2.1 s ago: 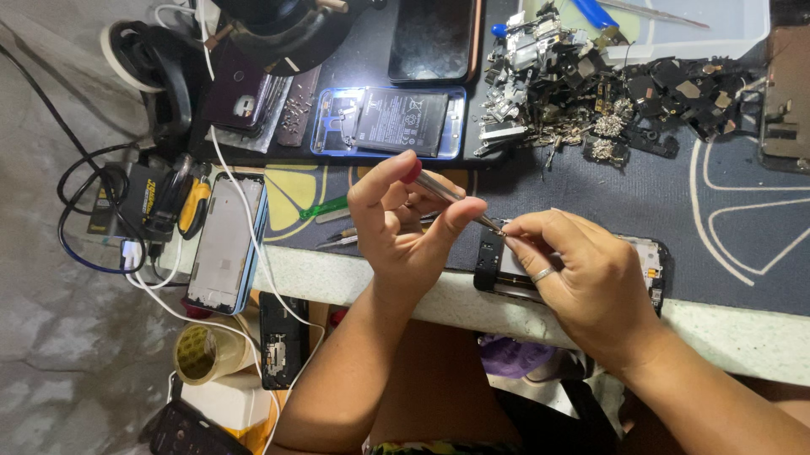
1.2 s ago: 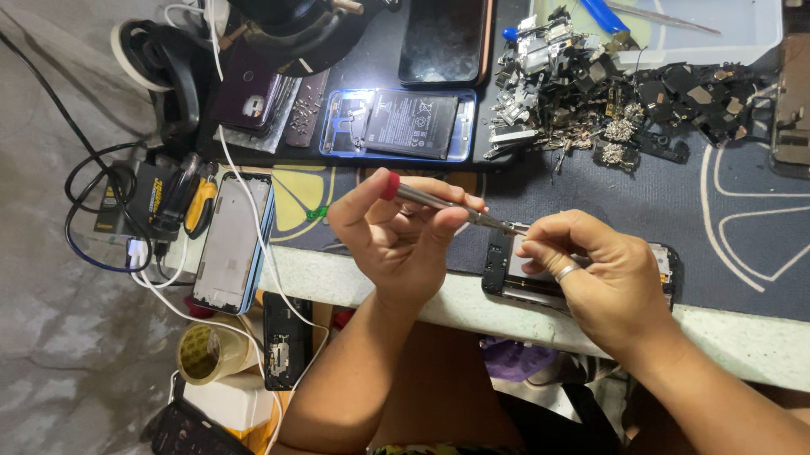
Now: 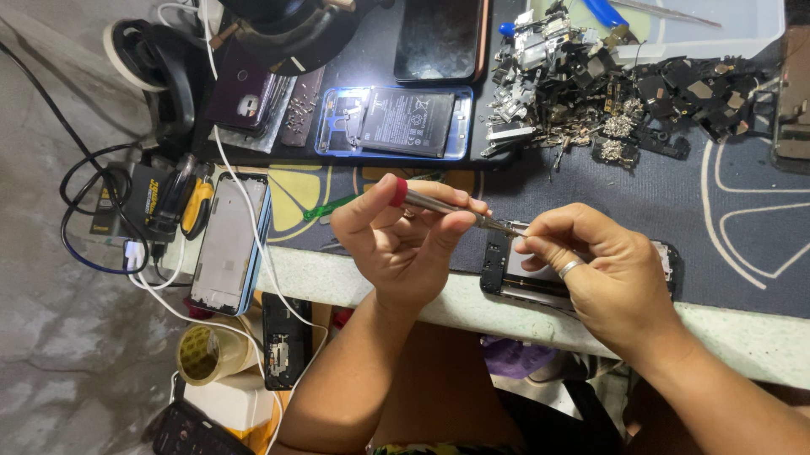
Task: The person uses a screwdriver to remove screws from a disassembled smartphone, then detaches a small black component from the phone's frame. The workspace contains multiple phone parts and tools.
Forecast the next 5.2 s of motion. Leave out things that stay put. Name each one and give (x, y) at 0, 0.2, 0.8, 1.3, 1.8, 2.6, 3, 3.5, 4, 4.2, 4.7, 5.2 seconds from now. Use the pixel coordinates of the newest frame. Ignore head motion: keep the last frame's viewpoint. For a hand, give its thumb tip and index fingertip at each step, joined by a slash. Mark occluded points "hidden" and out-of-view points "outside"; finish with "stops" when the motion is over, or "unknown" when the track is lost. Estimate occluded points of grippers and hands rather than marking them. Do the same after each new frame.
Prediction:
silver screwdriver with red cap: (453, 211) (454, 211) (457, 209) (461, 211) (461, 212) (464, 202) (492, 209) (497, 211) (503, 203) (509, 201) (510, 203) (521, 211)
disassembled black smartphone frame: (580, 265) (580, 265) (580, 265) (580, 265) (580, 265) (577, 271) (586, 266) (591, 261) (593, 263) (591, 264) (599, 267) (606, 269)
left hand: (462, 225)/(387, 180) (464, 224)/(388, 181) (481, 226)/(399, 177) (482, 228)/(401, 179) (480, 225)/(400, 178) (487, 213)/(441, 178) (504, 219)/(482, 189) (508, 220)/(487, 193) (521, 224)/(491, 178) (515, 209)/(508, 163) (525, 207)/(510, 165) (511, 220)/(517, 189)
right hand: (538, 242)/(530, 240) (538, 241)/(531, 239) (540, 238)/(532, 234) (535, 247)/(529, 234) (532, 248)/(531, 238) (495, 340)/(507, 294) (497, 346)/(500, 276) (495, 355)/(500, 280) (496, 357)/(499, 277) (495, 354)/(500, 273) stops

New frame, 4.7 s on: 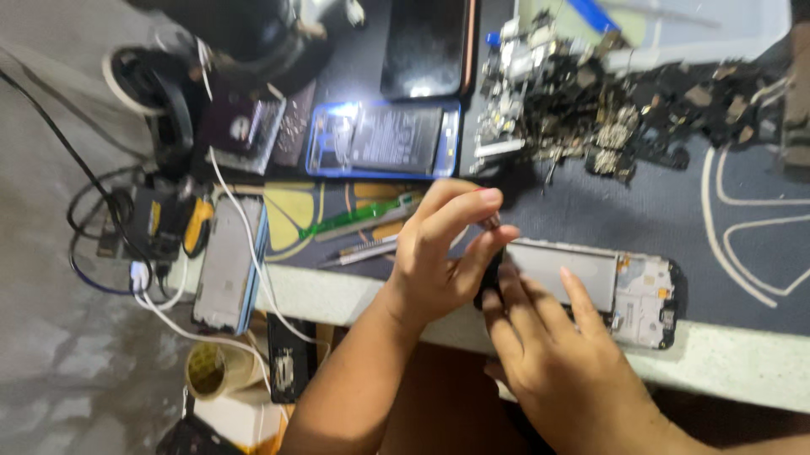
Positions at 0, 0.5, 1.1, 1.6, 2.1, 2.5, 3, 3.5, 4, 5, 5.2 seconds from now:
silver screwdriver with red cap: (491, 220) (502, 228) (515, 245) (510, 234) (504, 227) (506, 228) (513, 234) (494, 222) (503, 231) (436, 243) (433, 242)
left hand: (509, 222)/(486, 184) (496, 235)/(493, 209) (512, 243)/(511, 226) (497, 227)/(506, 200) (518, 227)/(501, 194) (511, 231)/(510, 201) (503, 230)/(500, 207) (508, 222)/(488, 191) (502, 229)/(503, 208) (450, 251)/(383, 221) (449, 250)/(379, 221)
right hand: (488, 361)/(491, 287) (494, 364)/(495, 290) (495, 364)/(498, 293) (500, 359)/(495, 287) (501, 361)/(494, 287) (511, 353)/(495, 290) (509, 351)/(492, 284) (503, 347)/(488, 289) (499, 356)/(487, 291) (499, 384)/(490, 287) (499, 389)/(489, 287)

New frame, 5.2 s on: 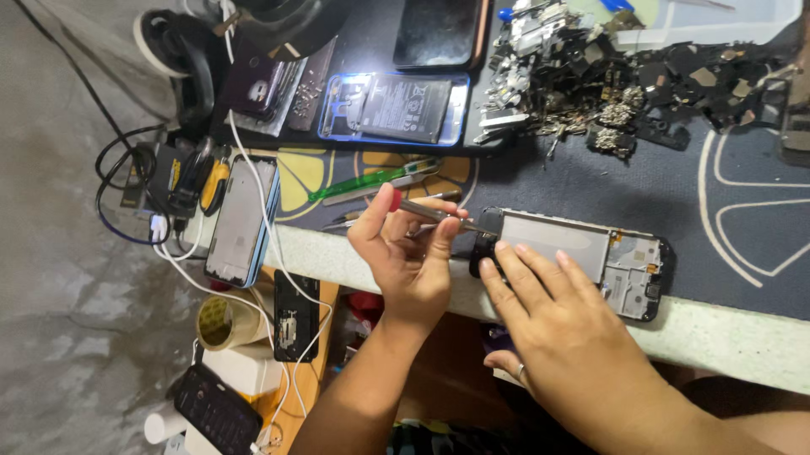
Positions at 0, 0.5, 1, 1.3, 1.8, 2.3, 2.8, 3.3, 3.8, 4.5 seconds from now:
silver screwdriver with red cap: (438, 216) (402, 205) (400, 204) (403, 200) (409, 208) (447, 183) (468, 185) (467, 185) (460, 186) (440, 194)
disassembled black smartphone frame: (571, 262) (568, 256) (572, 255) (581, 259) (576, 262) (582, 284) stops
left hand: (453, 226)/(388, 191) (406, 207)/(345, 180) (406, 204)/(347, 176) (410, 204)/(349, 173) (418, 216)/(353, 182) (461, 186)/(388, 149) (484, 189)/(410, 148) (482, 191)/(413, 149) (476, 191)/(405, 151) (450, 197)/(368, 169)
right hand: (491, 362)/(489, 263) (483, 343)/(488, 263) (507, 287)/(513, 231) (527, 268)/(535, 214) (522, 275)/(535, 213) (540, 234)/(539, 208) (550, 225)/(551, 208) (547, 227)/(543, 205) (545, 226)/(551, 213) (544, 220)/(546, 217)

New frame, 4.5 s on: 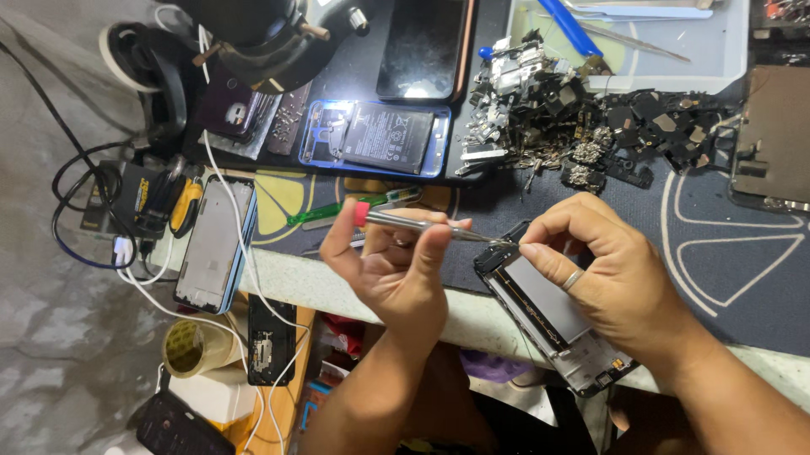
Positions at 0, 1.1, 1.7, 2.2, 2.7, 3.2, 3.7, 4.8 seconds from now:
left hand: (438, 231)/(355, 202) (444, 232)/(360, 200) (443, 241)/(358, 217) (444, 241)/(360, 217) (446, 242)/(361, 221) (447, 236)/(363, 209) (462, 245)/(373, 212) (443, 236)/(356, 206)
right hand: (528, 252)/(530, 248) (531, 251)/(531, 248) (533, 247)/(527, 244) (532, 247)/(526, 246) (532, 246)/(526, 248) (533, 249)/(530, 244) (539, 243)/(534, 236) (545, 275)/(543, 254)

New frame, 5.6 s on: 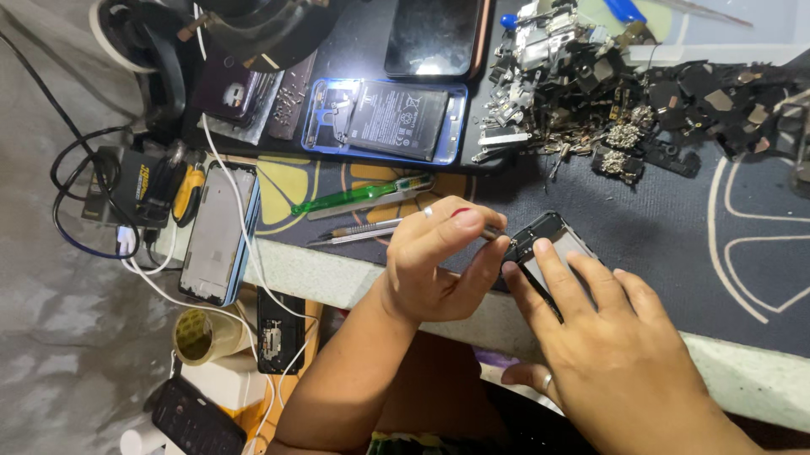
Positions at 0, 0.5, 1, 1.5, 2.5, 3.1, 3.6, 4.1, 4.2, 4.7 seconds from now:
silver screwdriver with red cap: (487, 231) (496, 232) (507, 233) (520, 225) (528, 234) (522, 224) (528, 226) (530, 229) (532, 236) (524, 229)
left hand: (502, 240)/(471, 215) (512, 235)/(481, 217) (521, 234)/(503, 216) (518, 231)/(512, 208) (539, 254)/(523, 215) (532, 222)/(528, 194) (531, 249)/(522, 206) (511, 230)/(521, 211) (510, 229)/(523, 211) (529, 253)/(515, 212)
right hand: (517, 366)/(520, 269) (505, 365)/(517, 268) (507, 366)/(520, 269) (509, 368)/(518, 265) (507, 368)/(524, 274) (513, 364)/(521, 267) (529, 354)/(529, 273) (523, 354)/(519, 261) (523, 354)/(526, 269) (510, 360)/(524, 271)

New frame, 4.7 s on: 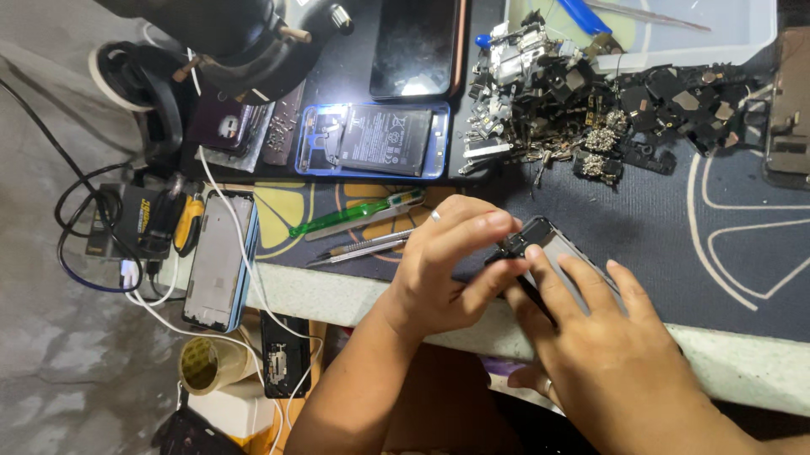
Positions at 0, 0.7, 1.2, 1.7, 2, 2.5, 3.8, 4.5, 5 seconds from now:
silver screwdriver with red cap: (509, 240) (446, 204) (451, 203) (455, 205) (457, 207) (458, 203) (474, 212) stops
left hand: (517, 263)/(497, 225) (472, 214)/(388, 170) (467, 207)/(389, 156) (476, 211)/(401, 158) (478, 212)/(404, 157) (476, 205)/(406, 152) (501, 220)/(427, 166) (499, 219)/(419, 169) (504, 223)/(423, 174)
right hand: (512, 370)/(518, 281) (521, 340)/(518, 267) (535, 263)/(538, 241) (528, 265)/(536, 248) (525, 272)/(536, 261) (533, 269)/(538, 252) (529, 265)/(540, 255) (538, 257)/(540, 248) (538, 256)/(543, 251)

